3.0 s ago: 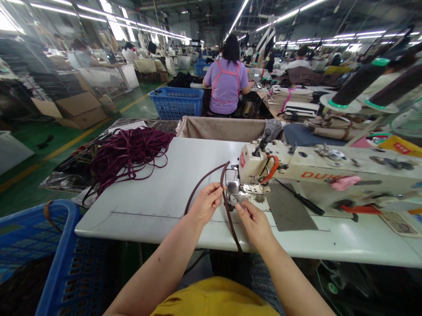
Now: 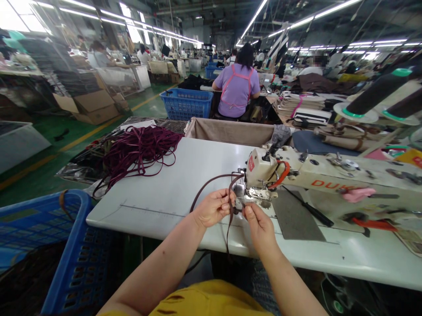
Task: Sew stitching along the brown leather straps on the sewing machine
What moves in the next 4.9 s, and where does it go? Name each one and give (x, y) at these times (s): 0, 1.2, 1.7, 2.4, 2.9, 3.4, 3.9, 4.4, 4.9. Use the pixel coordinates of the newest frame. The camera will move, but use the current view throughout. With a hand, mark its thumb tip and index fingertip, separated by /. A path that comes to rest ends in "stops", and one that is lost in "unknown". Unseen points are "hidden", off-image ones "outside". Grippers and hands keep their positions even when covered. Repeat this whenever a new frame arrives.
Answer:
brown leather strap: (231, 205) (230, 197) (229, 199) (243, 206) (248, 201) stops
pink thread snips: (245, 207) (370, 180) (337, 197) (331, 200) stops
left hand: (234, 199)/(232, 199) (232, 195)/(229, 192) (231, 191)/(226, 192) (240, 187)/(235, 188) (232, 198)/(239, 195) (233, 205)/(232, 189) (229, 188)/(232, 187) (231, 188)/(234, 188) (239, 187)/(240, 187)
right hand: (245, 207)/(241, 213) (375, 187)/(366, 175) (338, 179)/(341, 167) (247, 224)/(240, 214) (253, 215)/(247, 206) stops

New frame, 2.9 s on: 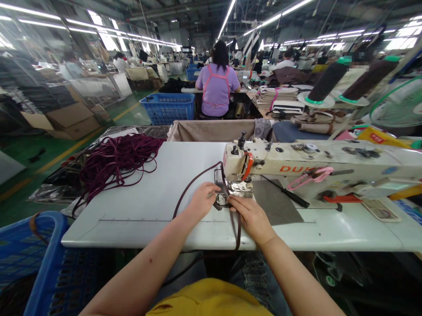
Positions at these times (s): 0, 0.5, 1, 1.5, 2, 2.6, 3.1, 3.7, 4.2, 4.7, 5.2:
left hand: (214, 195)/(221, 191) (216, 201)/(214, 186) (211, 185)/(214, 184) (213, 185)/(216, 185) (221, 183)/(222, 183) (220, 187)/(227, 184) (223, 192)/(229, 188) stops

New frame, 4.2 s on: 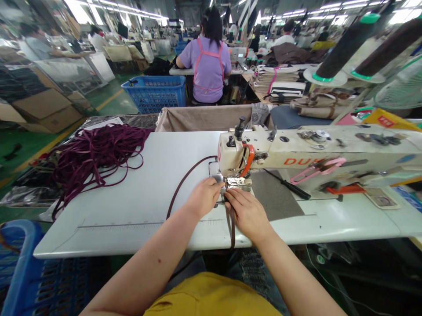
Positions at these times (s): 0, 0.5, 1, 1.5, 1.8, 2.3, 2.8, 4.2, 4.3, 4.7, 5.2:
left hand: (219, 189)/(225, 184) (219, 189)/(225, 184) (220, 189)/(226, 185) (221, 186)/(223, 187) (217, 185)/(219, 188) (217, 183)/(218, 188) (217, 181)/(219, 185) (208, 176)/(208, 177) (207, 176)/(207, 178) (200, 175)/(197, 177) (177, 180)/(176, 182)

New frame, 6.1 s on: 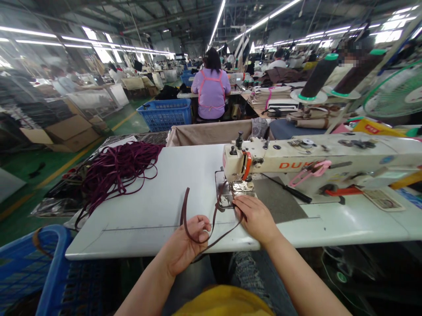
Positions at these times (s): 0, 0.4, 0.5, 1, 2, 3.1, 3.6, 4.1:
brown leather strap: (228, 233) (219, 232) (219, 235) (217, 237) (214, 236) (213, 242) (213, 245) (219, 223)
pink thread snips: (301, 176) (301, 176) (301, 176) (295, 180) (228, 238) (241, 225) (251, 219) (318, 183)
left hand: (206, 222)/(206, 223) (221, 250)/(223, 240) (224, 253)/(222, 244) (219, 251)/(217, 244) (207, 240)/(208, 251) (208, 265)/(209, 278) (206, 250)/(203, 258) (183, 219)/(183, 214)
right hand: (238, 207)/(231, 202) (297, 194)/(304, 191) (302, 186)/(307, 185) (298, 178)/(300, 178) (229, 241)/(232, 244) (237, 228)/(243, 235) (250, 222)/(251, 228) (312, 183)/(315, 180)

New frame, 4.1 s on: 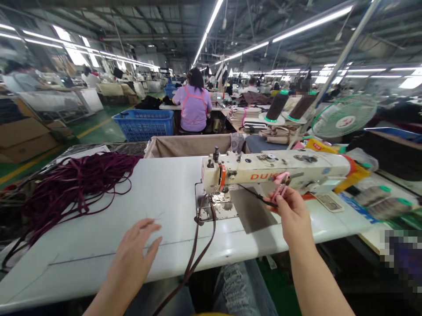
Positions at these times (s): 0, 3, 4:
brown leather strap: (196, 237) (215, 233) (211, 248)
pink thread snips: (280, 190) (286, 184) (286, 184)
right hand: (275, 192)/(278, 189) (216, 219)/(210, 222) (212, 218)/(208, 217)

